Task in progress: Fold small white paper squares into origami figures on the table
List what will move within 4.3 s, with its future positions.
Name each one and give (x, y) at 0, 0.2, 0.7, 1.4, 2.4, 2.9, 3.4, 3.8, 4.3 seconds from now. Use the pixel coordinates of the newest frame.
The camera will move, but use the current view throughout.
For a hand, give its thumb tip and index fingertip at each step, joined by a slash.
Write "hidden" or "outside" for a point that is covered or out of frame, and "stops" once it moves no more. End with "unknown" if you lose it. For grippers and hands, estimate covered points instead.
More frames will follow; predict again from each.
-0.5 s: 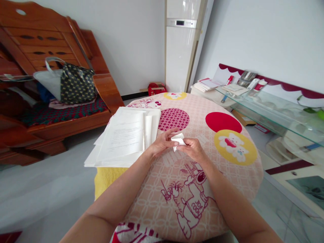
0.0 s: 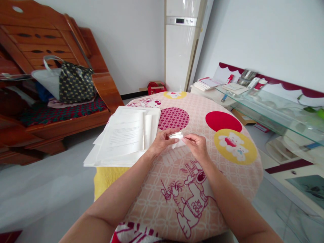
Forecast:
small folded white paper: (178, 139) (178, 141) (178, 144) (173, 135) (172, 134) (174, 136) (176, 138) (176, 138) (177, 140)
left hand: (180, 141)/(180, 131) (180, 139)/(180, 135) (181, 140)/(180, 136) (171, 131)/(169, 127) (170, 130)/(167, 126) (173, 131)/(171, 127) (175, 132)/(173, 128) (177, 134)/(175, 128) (176, 133)/(175, 129)
right hand: (182, 139)/(182, 142) (183, 139)/(183, 142) (183, 141)/(183, 144) (175, 143)/(175, 147) (171, 143)/(170, 147) (176, 139)/(175, 143) (180, 137)/(178, 143) (182, 137)/(180, 141) (183, 138)/(182, 145)

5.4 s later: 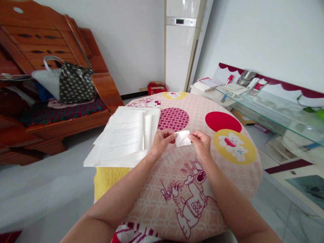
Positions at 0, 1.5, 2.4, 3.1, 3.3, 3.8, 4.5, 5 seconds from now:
small folded white paper: (182, 138) (181, 148) (181, 147) (180, 145) (178, 138) (181, 147) (179, 149) (177, 148)
left hand: (179, 135)/(175, 137) (177, 148)/(181, 146) (174, 151)/(180, 145) (178, 139)/(178, 141) (175, 136)/(173, 138) (179, 154)/(175, 157) (173, 151)/(179, 151) (173, 151)/(178, 151)
right hand: (188, 135)/(188, 137) (182, 141)/(183, 143) (189, 150)/(188, 150) (184, 142)/(186, 143) (183, 141)/(185, 145) (184, 140)/(186, 145) (181, 142)/(180, 146) (180, 154)/(180, 156)

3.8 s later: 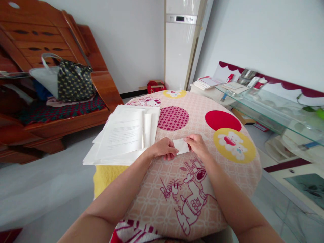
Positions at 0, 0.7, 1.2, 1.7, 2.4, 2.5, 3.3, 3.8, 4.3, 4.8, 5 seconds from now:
left hand: (179, 153)/(175, 156) (173, 149)/(178, 150) (172, 149)/(177, 149) (173, 147)/(173, 148) (173, 142)/(172, 145) (173, 143)/(172, 144) (177, 139)/(175, 142) (181, 139)/(178, 140) (181, 138)/(175, 141) stops
right hand: (184, 138)/(186, 143) (181, 141)/(180, 145) (180, 152)/(179, 155) (182, 147)/(181, 152) (182, 146)/(185, 150) (182, 146)/(185, 150) (182, 141)/(183, 141) (184, 138)/(186, 140) stops

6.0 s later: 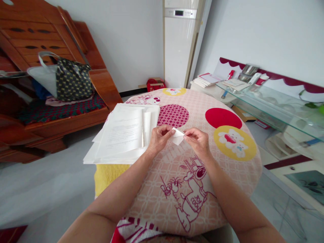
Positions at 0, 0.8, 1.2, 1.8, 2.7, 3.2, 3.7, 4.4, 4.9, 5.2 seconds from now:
small folded white paper: (177, 136) (177, 137) (178, 142) (185, 141) (181, 144) (180, 145) (181, 144) (182, 143) (178, 146) (177, 143)
left hand: (176, 131)/(172, 135) (177, 131)/(172, 135) (179, 135)/(175, 138) (179, 139)/(175, 143) (183, 143)/(179, 145) (182, 145)/(180, 146) (180, 144)/(179, 143) (176, 143)/(178, 137) (181, 143)/(174, 147) (179, 141)/(176, 144)
right hand: (184, 137)/(185, 136) (182, 137)/(183, 139) (180, 139)/(180, 139) (187, 137)/(189, 138) (182, 139)/(184, 141) (180, 139)/(183, 142) (182, 139)/(184, 142) (183, 138)/(184, 141) (179, 140)/(181, 143) (179, 143)/(181, 146)

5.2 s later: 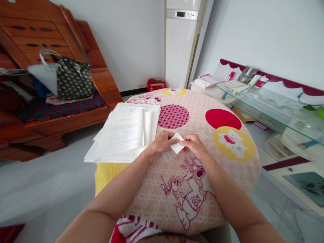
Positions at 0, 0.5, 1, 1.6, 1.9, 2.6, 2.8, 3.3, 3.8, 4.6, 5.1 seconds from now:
small folded white paper: (177, 143) (177, 142) (179, 140) (183, 137) (181, 138) (180, 146) (180, 145) (179, 146) (179, 146) (181, 146) (182, 146)
left hand: (180, 141)/(177, 144) (179, 140)/(176, 144) (180, 138)/(178, 141) (181, 137)/(178, 137) (179, 139)/(180, 137) (174, 150)/(175, 152) (173, 149)/(174, 151) (174, 147)/(169, 151) (172, 146)/(171, 150) (173, 147)/(181, 147) (175, 148)/(184, 151)
right hand: (180, 143)/(181, 146) (184, 141)/(185, 145) (181, 137)/(182, 139) (181, 139)/(185, 143) (185, 140)/(183, 143) (186, 149)/(184, 155) (186, 148)/(187, 153) (186, 145)/(188, 150) (186, 145)/(187, 148) (186, 146)/(187, 148) (186, 147)/(186, 146)

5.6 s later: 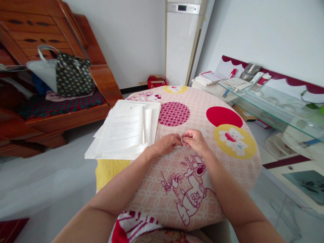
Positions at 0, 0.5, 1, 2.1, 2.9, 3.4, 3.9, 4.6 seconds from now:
small folded white paper: (182, 142) (178, 142) (177, 143) (176, 143) (180, 135) stops
left hand: (174, 145)/(183, 148) (172, 145)/(178, 141) (172, 144)/(178, 141) (175, 139)/(178, 137) (182, 136)/(177, 138) (182, 133)/(177, 141) (179, 129)/(178, 136) (180, 131)/(180, 138)
right hand: (185, 141)/(182, 139) (178, 146)/(178, 141) (180, 145)/(178, 142) (178, 144)/(179, 141) (182, 134)/(184, 139) stops

